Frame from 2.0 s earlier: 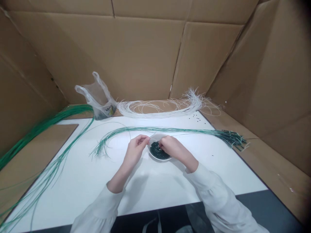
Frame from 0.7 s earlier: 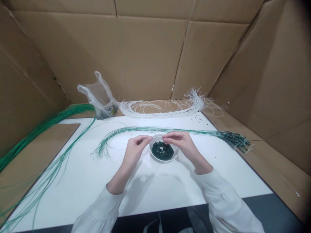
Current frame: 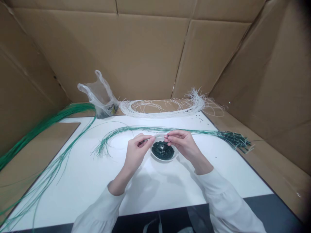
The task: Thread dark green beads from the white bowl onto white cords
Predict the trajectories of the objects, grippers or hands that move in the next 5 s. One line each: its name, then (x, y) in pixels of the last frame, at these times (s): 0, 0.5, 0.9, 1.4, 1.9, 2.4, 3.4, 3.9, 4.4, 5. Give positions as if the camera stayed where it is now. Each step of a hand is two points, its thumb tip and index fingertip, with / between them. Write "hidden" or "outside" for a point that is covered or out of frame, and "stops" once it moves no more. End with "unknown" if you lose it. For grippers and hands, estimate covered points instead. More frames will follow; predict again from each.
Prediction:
left hand: (154, 140)/(156, 139) (154, 140)/(156, 139) (154, 140)/(156, 140) (155, 140)/(156, 140) (153, 140)/(154, 139) (155, 142)/(156, 140) (155, 143)/(157, 141) (158, 145)/(159, 143) stops
right hand: (168, 139)/(168, 135) (168, 138)/(168, 135) (168, 139)/(169, 135) (168, 138)/(168, 135) (167, 140)/(166, 134) (167, 138)/(168, 136) (167, 141)/(167, 137) (166, 143)/(166, 139) (165, 144)/(165, 141) (164, 144)/(164, 141)

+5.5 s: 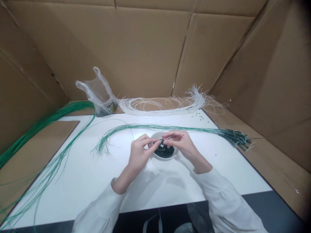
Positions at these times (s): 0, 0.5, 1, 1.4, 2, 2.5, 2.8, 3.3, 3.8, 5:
thin green cord: (132, 131) (132, 131) (132, 133) (132, 133) (130, 132) (137, 144) (133, 131) (127, 132) stops
left hand: (159, 143)/(160, 141) (161, 144)/(161, 140) (153, 135)/(155, 140) (158, 139)/(158, 143) (152, 142)/(153, 146) (150, 138)/(153, 140) (164, 133)/(165, 134) (153, 133)/(155, 136) (157, 136)/(158, 139) (155, 135)/(158, 137)
right hand: (164, 142)/(163, 138) (162, 140)/(161, 142) (165, 136)/(165, 138) (165, 136)/(164, 138) (165, 132)/(165, 134) (168, 128)/(168, 131) (163, 128)/(162, 129) (165, 149)/(166, 151) (160, 137)/(158, 137) (162, 149)/(162, 153)

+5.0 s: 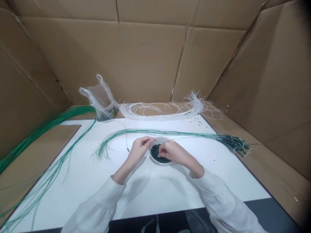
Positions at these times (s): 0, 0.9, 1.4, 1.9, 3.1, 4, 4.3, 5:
right hand: (161, 154)/(161, 158) (166, 141)/(164, 139) (166, 140)/(165, 139) (166, 140)/(164, 138) (165, 140)/(162, 139) (165, 142)/(164, 136) (164, 142)/(163, 138) (163, 144)/(162, 142)

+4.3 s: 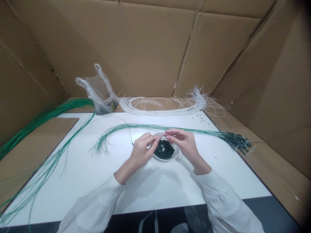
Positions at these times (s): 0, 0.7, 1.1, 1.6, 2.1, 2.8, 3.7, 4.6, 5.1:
left hand: (158, 140)/(161, 140) (157, 139)/(160, 138) (158, 140)/(161, 139) (159, 142)/(163, 141) (159, 143)/(163, 141) (159, 142)/(162, 139) (157, 139)/(156, 135) (155, 137)/(156, 135) (154, 133)/(156, 135)
right hand: (167, 138)/(166, 133) (165, 140)/(164, 137) (166, 138)/(165, 136) (165, 140)/(164, 140) (165, 140)/(164, 140) (165, 140)/(163, 140) (165, 142)/(164, 134) (165, 144)/(163, 145) (165, 138)/(164, 133)

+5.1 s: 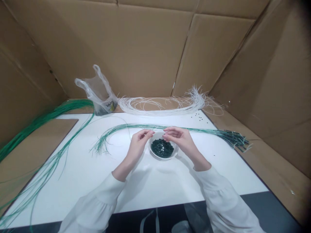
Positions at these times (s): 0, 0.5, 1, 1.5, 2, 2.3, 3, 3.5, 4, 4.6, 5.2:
dark green bead: (164, 133) (164, 134) (164, 134) (164, 134) (163, 135) (164, 135) (164, 134) (162, 136) (161, 138) stops
left hand: (153, 132)/(155, 134) (156, 136)/(158, 137) (159, 138)/(159, 140) (158, 137)/(159, 139) (159, 138)/(159, 140) (159, 138)/(159, 140) (158, 139)/(159, 140) (157, 140)/(160, 141) (157, 140)/(161, 141) (156, 141)/(160, 135) (157, 138)/(156, 134)

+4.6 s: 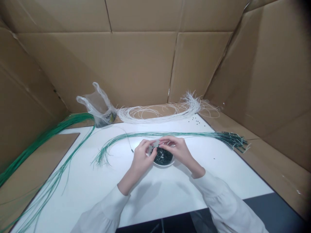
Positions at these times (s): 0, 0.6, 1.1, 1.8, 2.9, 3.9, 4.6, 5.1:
left hand: (154, 149)/(157, 143) (155, 146)/(154, 142) (148, 144)/(150, 140) (152, 143)/(153, 143) (153, 144)/(154, 145) (153, 145)/(155, 146) stops

